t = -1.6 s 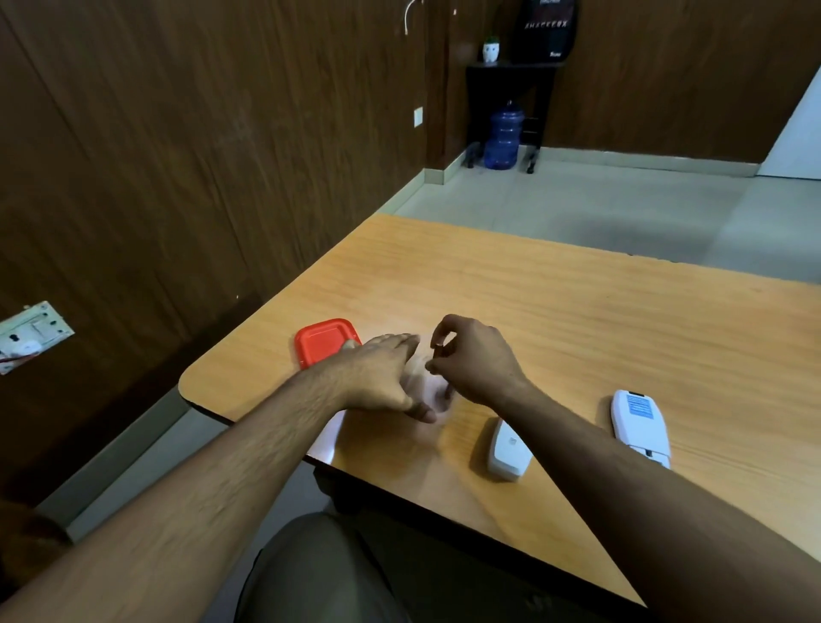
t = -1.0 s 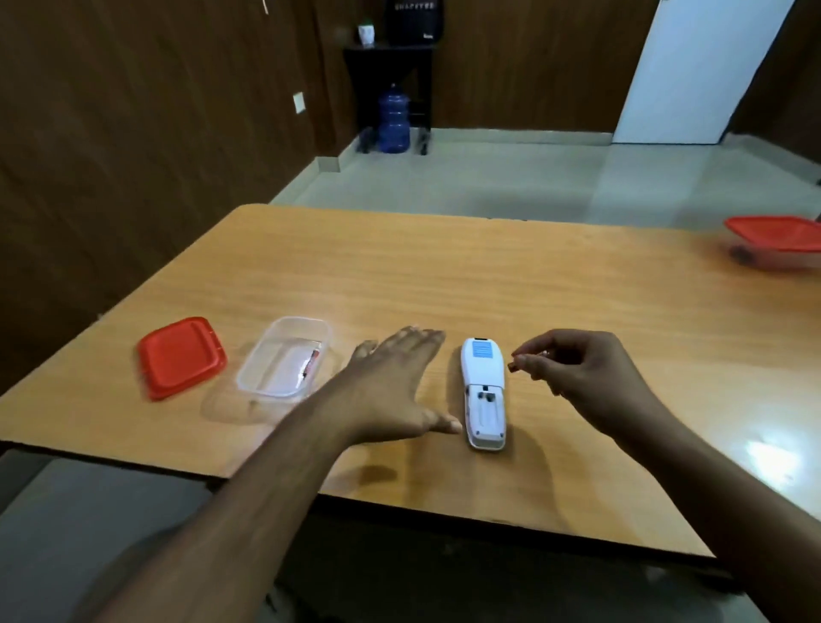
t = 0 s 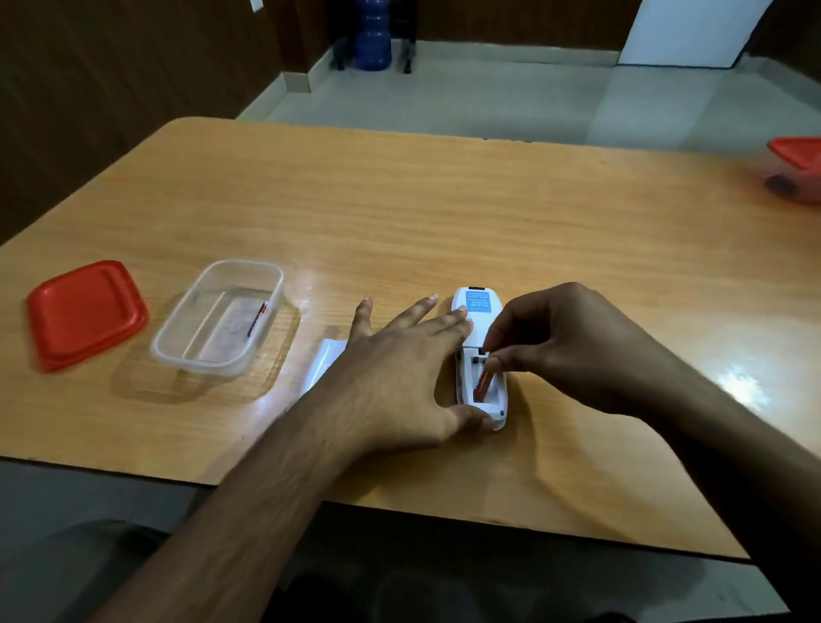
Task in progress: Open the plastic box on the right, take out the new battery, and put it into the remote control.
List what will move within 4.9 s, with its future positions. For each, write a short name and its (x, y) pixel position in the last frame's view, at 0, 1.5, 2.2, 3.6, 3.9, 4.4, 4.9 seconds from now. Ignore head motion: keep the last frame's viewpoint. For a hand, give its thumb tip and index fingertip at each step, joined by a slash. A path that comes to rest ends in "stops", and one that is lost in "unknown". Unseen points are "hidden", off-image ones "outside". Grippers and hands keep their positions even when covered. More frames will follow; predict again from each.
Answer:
white remote control: (480, 357) (442, 344) (442, 344) (442, 344) (492, 359) (484, 358) (481, 360)
clear plastic box: (219, 319) (219, 319) (206, 329) (217, 318) stops
red battery: (257, 320) (257, 320) hidden (521, 339) (536, 346) (512, 361) (488, 377)
left hand: (499, 415)/(473, 310) (302, 337)/(294, 225) (239, 368)/(217, 248) (414, 389)/(405, 256) (497, 420)/(477, 297) (500, 420)/(482, 305) (495, 419)/(478, 306)
right hand: (485, 361)/(491, 356) (438, 312)/(411, 308) (239, 331)/(258, 297) (521, 321)/(523, 332) (541, 336)/(544, 321) (503, 402)/(493, 395) (491, 398)/(487, 397)

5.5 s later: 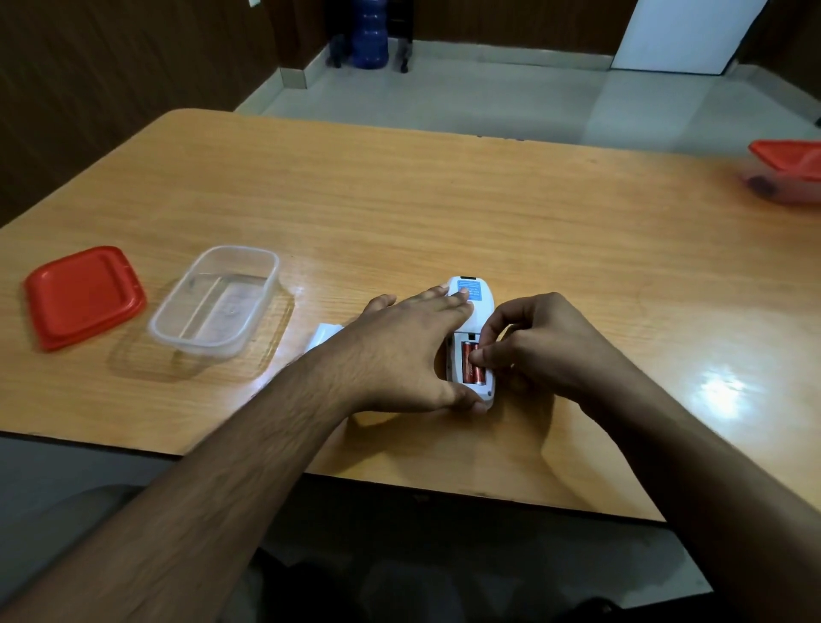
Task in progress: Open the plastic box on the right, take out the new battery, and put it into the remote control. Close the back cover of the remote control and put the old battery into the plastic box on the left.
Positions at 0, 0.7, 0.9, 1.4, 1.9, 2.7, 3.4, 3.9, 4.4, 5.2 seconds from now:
white remote control: (472, 342) (442, 320) (442, 320) (442, 320) (476, 347) (465, 351) (443, 353) (454, 334) (414, 314) (513, 336)
white battery cover: (323, 338) (323, 338) (323, 338) (360, 338) (546, 337) (518, 365) (478, 365) (492, 355) (439, 352) (539, 356)
red battery: (478, 365) hidden hidden hidden (481, 364) (474, 348) hidden hidden hidden hidden
left hand: (485, 401)/(472, 295) (318, 306)/(308, 223) (280, 304)/(268, 234) (302, 312)/(300, 245) (433, 299)/(504, 269) (423, 366)/(429, 307) (414, 369)/(425, 304) (425, 335)/(432, 275) (352, 219)/(398, 234) (452, 253)/(461, 284)
right hand: (472, 357)/(484, 355) (406, 324)/(418, 328) (299, 342)/(357, 322) (343, 348)/(369, 303) (538, 346)/(536, 300) (507, 379)/(491, 323) (480, 382)/(460, 325) (474, 375)/(471, 316) (446, 400)/(438, 320) (526, 356)/(506, 342)

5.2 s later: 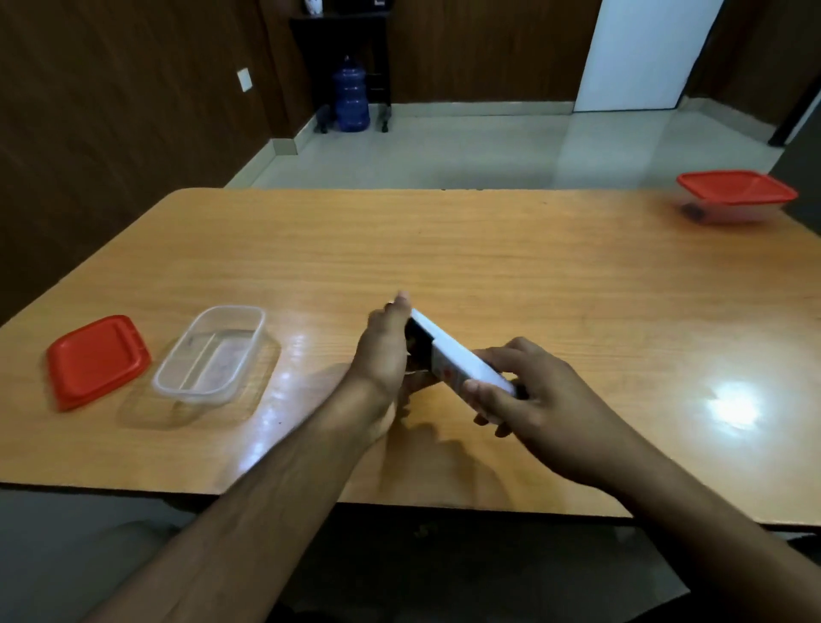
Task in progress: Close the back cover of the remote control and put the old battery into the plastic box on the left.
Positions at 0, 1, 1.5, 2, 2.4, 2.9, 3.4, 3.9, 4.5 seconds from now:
white remote control: (455, 361) (487, 379) stops
red plastic lid: (97, 361) (97, 361) (91, 348) (57, 309) (172, 334) (211, 358) (214, 358) (210, 352) (192, 366)
clear plastic box: (210, 355) (210, 355) (221, 356) (225, 359) (221, 371) (215, 375) (216, 376) (213, 369) (197, 382)
left hand: (405, 296)/(419, 321) (309, 300)/(304, 304) (156, 364)/(121, 335) (68, 336)/(57, 353) (103, 351)/(106, 345) (144, 365)/(151, 377) (161, 361)/(179, 367) (159, 314)/(192, 343) (158, 280)/(174, 320)
right hand: (464, 377)/(450, 367) (452, 337)/(441, 333) (248, 306)/(264, 304) (252, 308)/(256, 315) (257, 296)/(252, 327) (261, 328)/(254, 346) (253, 324)/(246, 337) (234, 296)/(225, 316) (197, 289)/(183, 317)

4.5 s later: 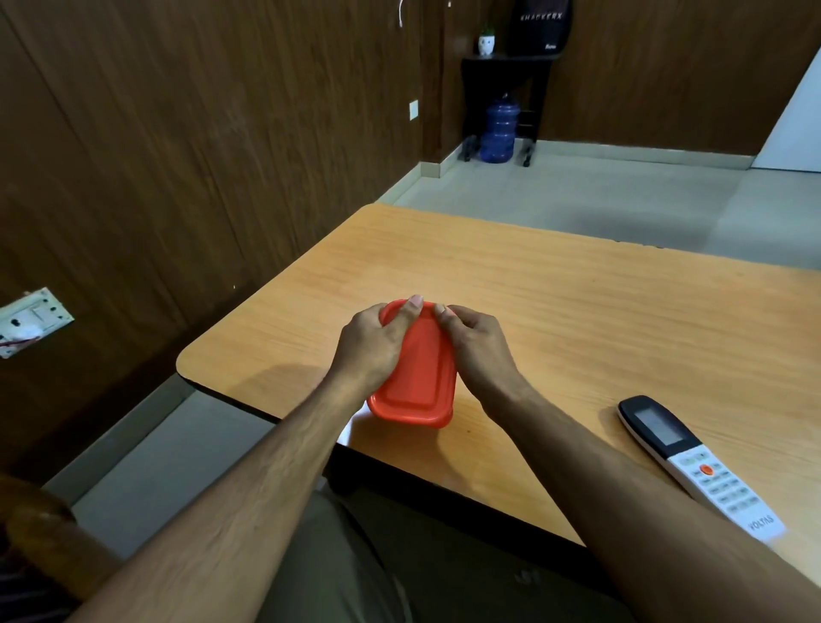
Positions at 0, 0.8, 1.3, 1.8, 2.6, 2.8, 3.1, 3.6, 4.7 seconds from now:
white remote control: (697, 466) (697, 466) (697, 466) (697, 466) (697, 466) (697, 466) (697, 466) (697, 466) (625, 329)
red plastic lid: (416, 364) (421, 320) (324, 315) (219, 327) (213, 326) (219, 328) (219, 328) (219, 328) hidden
clear plastic box: (416, 378) (421, 336) (331, 330) (232, 342) (226, 341) (224, 344) (220, 348) (220, 348) hidden
left hand: (421, 291)/(414, 324) (405, 304)/(407, 346) (319, 339)/(284, 315) (233, 363)/(178, 334) (226, 347)/(160, 315) (269, 330)/(223, 297) (452, 348)/(422, 316) (656, 432)/(628, 445) (613, 324)/(628, 319)
right hand: (438, 303)/(420, 323) (417, 349)/(420, 352) (358, 302)/(366, 298) (257, 311)/(268, 313) (261, 304)/(274, 288) (326, 310)/(330, 297) (486, 326)/(479, 312) (717, 421)/(713, 411) (629, 325)/(628, 334)

